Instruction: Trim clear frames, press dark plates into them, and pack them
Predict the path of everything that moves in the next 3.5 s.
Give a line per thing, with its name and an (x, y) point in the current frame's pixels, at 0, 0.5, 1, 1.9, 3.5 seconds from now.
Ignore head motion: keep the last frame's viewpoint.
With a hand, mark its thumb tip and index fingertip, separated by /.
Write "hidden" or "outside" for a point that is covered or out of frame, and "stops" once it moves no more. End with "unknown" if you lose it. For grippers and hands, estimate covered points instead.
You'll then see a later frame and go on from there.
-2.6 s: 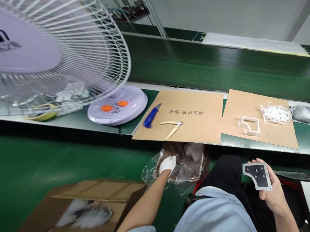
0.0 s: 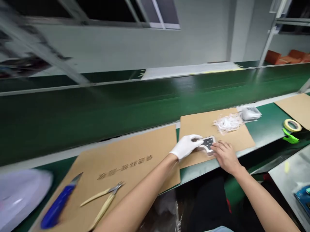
left hand: (202, 141)/(201, 140) (308, 177)/(303, 175) unknown
right hand: (214, 155)/(208, 148) outside outside outside outside

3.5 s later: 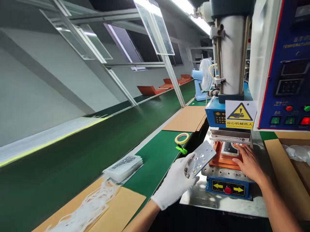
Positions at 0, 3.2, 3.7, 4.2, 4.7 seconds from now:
assembled clear frame with dark plate: (231, 149) outside outside (3, 207) (28, 198)
white foam pouch: hidden outside outside (44, 198) (42, 201)
right hand: (236, 158)/(235, 145) outside outside outside outside

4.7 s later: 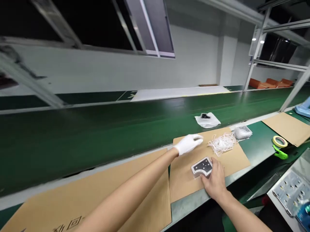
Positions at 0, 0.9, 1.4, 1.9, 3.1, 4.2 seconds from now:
dark plate with white border: (202, 167) outside outside outside hidden hidden
clear plastic frame: (202, 170) outside outside outside hidden hidden
perforated metal cover plate: (292, 192) (292, 192) (296, 203) (290, 203) outside outside
left hand: (204, 141)/(204, 140) outside (289, 211)/(291, 202) (292, 218)/(290, 188) outside outside
right hand: (204, 175)/(211, 158) outside outside outside outside outside

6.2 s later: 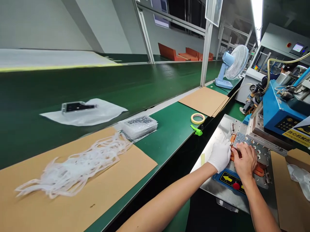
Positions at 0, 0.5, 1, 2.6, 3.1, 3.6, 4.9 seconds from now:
right hand: (233, 148)/(237, 145) (235, 148)/(236, 145) (234, 148)/(236, 145) (307, 194)/outside outside outside outside/(179, 197)

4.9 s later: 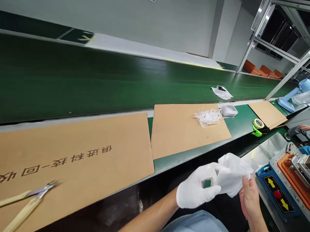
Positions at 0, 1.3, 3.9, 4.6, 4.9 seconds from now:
left hand: (221, 189)/(211, 190) (223, 171)/(221, 167) (115, 214)/(119, 213) (149, 197)/(155, 191) (161, 188)/(168, 182)
right hand: (244, 174)/(244, 164) (247, 169)/(242, 169) (204, 119)/(202, 117) (212, 104)/(211, 105) (217, 97)/(216, 97)

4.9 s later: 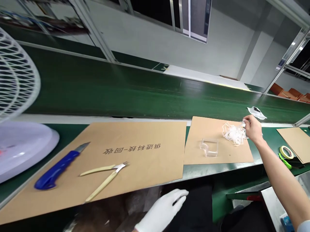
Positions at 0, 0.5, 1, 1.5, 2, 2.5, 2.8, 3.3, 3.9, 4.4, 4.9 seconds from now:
thin white gasket: hidden hidden hidden (249, 123) (252, 128) (253, 143) (264, 172) (277, 205) (280, 211) (265, 204) (251, 181)
thin white gasket: hidden hidden hidden hidden hidden hidden (248, 171) (261, 211) (247, 231) (234, 140) hidden
left hand: (184, 197)/(189, 194) (206, 145)/(210, 145) (228, 138)/(229, 135) (241, 131)/(240, 134) (241, 129)/(239, 132) (253, 141)/(244, 146) (276, 157)/(259, 161) (285, 186)/(270, 191) (253, 192)/(242, 205) (240, 135)/(236, 138) (215, 156)/(213, 151)
right hand: (247, 120)/(245, 119) (253, 121)/(251, 120) (248, 125)/(246, 124) (254, 117)/(253, 117) (258, 128)/(256, 127) (260, 149)/(258, 150) (283, 162)/(266, 166) (293, 199)/(277, 197) (284, 207)/(279, 208) (275, 205)/(266, 203) (259, 186)/(253, 183)

